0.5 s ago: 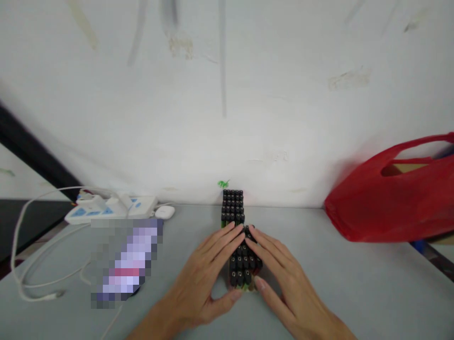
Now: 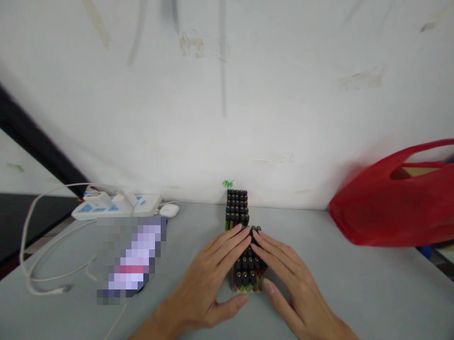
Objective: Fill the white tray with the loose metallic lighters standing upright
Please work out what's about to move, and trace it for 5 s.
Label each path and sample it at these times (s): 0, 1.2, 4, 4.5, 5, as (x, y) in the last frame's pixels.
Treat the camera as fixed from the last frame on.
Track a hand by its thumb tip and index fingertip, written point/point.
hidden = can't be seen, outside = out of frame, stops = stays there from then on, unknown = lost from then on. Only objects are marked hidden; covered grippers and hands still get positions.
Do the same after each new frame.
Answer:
left hand: (245, 296)/(251, 241) (233, 269)/(237, 234) (221, 259)/(228, 233) (215, 241)/(222, 241) (217, 233)/(223, 243)
right hand: (267, 282)/(254, 249) (267, 275)/(267, 233) unknown

